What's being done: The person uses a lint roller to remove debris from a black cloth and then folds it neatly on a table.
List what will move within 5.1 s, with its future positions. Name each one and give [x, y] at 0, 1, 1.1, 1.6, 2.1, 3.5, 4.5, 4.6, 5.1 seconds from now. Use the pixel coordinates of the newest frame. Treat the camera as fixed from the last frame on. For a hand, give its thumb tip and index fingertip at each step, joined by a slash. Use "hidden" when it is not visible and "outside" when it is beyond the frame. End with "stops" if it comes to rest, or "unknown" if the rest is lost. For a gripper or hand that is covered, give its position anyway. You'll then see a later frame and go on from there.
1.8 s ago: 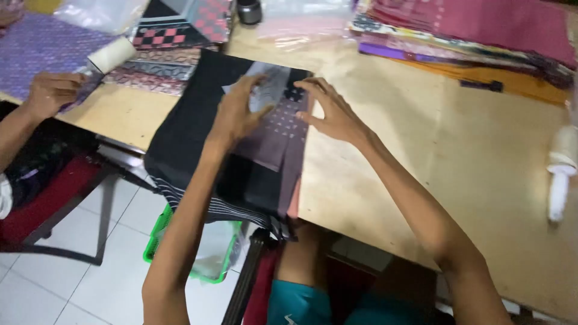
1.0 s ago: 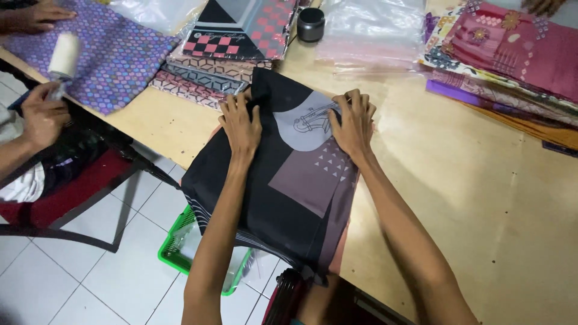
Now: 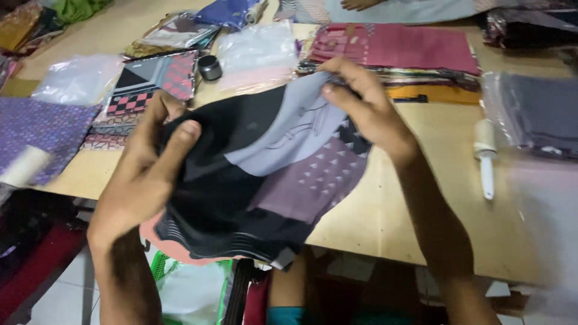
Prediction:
black patterned scarf: [257, 172] [377, 208] [378, 208] [376, 210] [374, 208] [372, 208] [399, 202] [405, 204] [388, 219]
left hand: [190, 122]/[180, 128] [341, 148]/[338, 130] [343, 151]/[340, 131] [364, 173]/[344, 146] [341, 168]/[322, 154] [320, 153]/[301, 132] [313, 140]/[297, 119] [344, 149]/[314, 123] [379, 153]/[388, 154]
right hand: [327, 87]/[319, 69] [400, 152]/[409, 130] [385, 166]/[392, 147] [360, 174]/[362, 185] [368, 192]/[373, 180] [425, 181]/[438, 153] [455, 138]/[484, 136] [431, 133]/[458, 131] [401, 155]/[402, 146]

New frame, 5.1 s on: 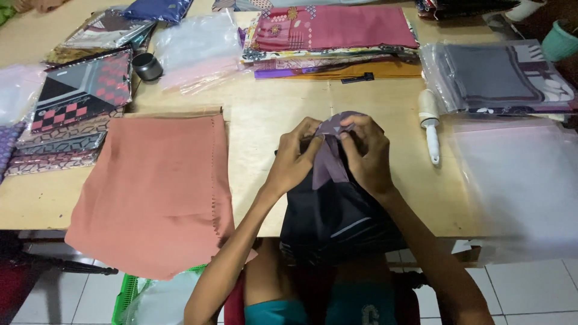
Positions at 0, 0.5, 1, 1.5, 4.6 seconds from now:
black patterned scarf: [336, 199] [337, 200] [350, 190] [345, 193] [336, 213]
left hand: [320, 134]/[328, 134] [339, 158]/[345, 144] [300, 143]/[298, 148] [297, 168]/[283, 164] [161, 172]/[183, 157]
right hand: [342, 134]/[342, 124] [342, 139]/[351, 128] [410, 122]/[409, 121] [436, 122]/[424, 122] [511, 154]/[510, 151]

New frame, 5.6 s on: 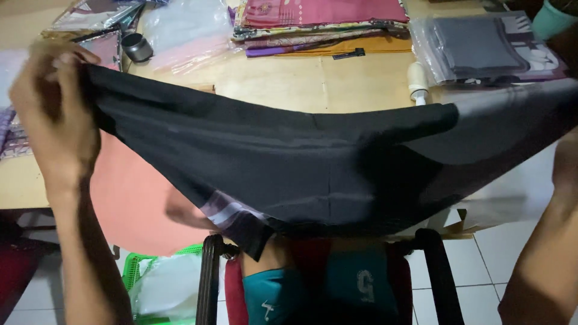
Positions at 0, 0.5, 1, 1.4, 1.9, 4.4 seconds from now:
black patterned scarf: [325, 167] [314, 140] [322, 172] [320, 192] [313, 210] hidden
left hand: [66, 52]/[94, 64] [27, 57]/[21, 39] [98, 125]/[86, 113] [139, 167]/[125, 147] [137, 171]/[135, 169] unknown

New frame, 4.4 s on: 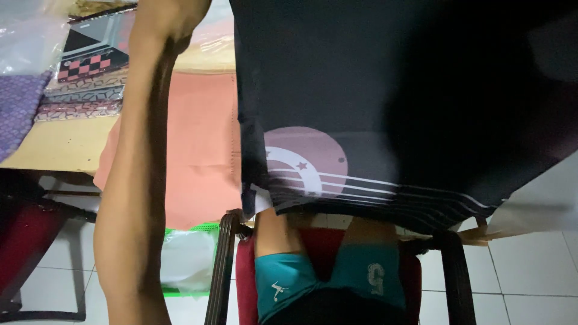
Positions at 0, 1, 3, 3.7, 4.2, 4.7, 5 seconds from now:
black patterned scarf: hidden [386, 148] [375, 129] [353, 142] [346, 146] [346, 135] [349, 131]

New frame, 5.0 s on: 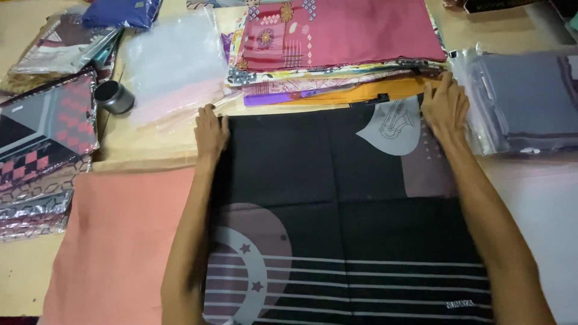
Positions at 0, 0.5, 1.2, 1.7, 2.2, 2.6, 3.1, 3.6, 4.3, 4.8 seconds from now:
black patterned scarf: [340, 203] [338, 207] [337, 210] [338, 207] [339, 205] [347, 174] [344, 181] [345, 198] [349, 210] [351, 205]
white lint roller: [458, 152] [459, 148] [466, 165] [438, 83] [424, 75] [440, 27] [447, 33] [470, 196] [502, 239] [493, 208]
left hand: [225, 118]/[214, 111] [230, 136]/[213, 119] [233, 137]/[217, 118] [236, 124]/[232, 115] [233, 116]/[230, 112] [227, 84]/[225, 79] [240, 100]/[216, 72] [228, 270]/[212, 274] [217, 297]/[218, 294] [231, 291]/[224, 279]
right hand: [430, 84]/[442, 78] [453, 157]/[474, 158] [481, 184]/[496, 188] [429, 121]/[444, 114] [422, 109]/[433, 98] [441, 60]/[451, 55] [432, 73]/[449, 60] [476, 230]/[488, 238] [503, 271]/[515, 277] [481, 241]/[499, 240]

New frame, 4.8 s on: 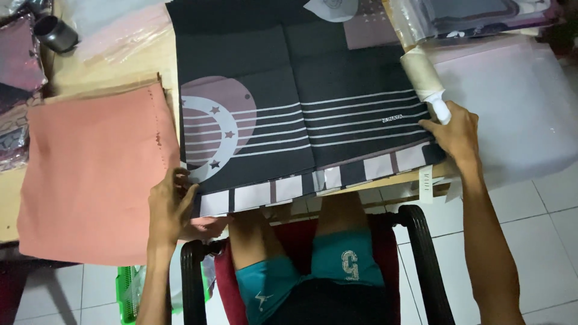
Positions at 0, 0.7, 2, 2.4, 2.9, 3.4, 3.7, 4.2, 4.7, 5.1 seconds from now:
black patterned scarf: [300, 95] [298, 99] [293, 102] [296, 99] [294, 99] [285, 97] [285, 98] [287, 98] [291, 101] [291, 101]
white lint roller: [427, 86] [437, 84] [419, 132] [289, 189] [251, 194] [246, 202] [234, 206] [227, 203] [338, 180] [308, 189]
left hand: [197, 184]/[189, 175] [180, 182]/[174, 171] [228, 208]/[219, 188] [242, 210]/[229, 179] [210, 208]/[184, 181] [178, 211]/[169, 182] [170, 211]/[176, 188] [211, 202]/[201, 175] [217, 200]/[203, 174] [268, 193]/[252, 153]
right hand: [420, 120]/[435, 117] [430, 123]/[442, 116] [412, 170]/[414, 171] [296, 231]/[294, 227] [254, 229]/[251, 233] [247, 238]/[246, 243] [237, 241]/[237, 245] [231, 237]/[232, 245] [338, 214]/[326, 216] [321, 223]/[313, 229]

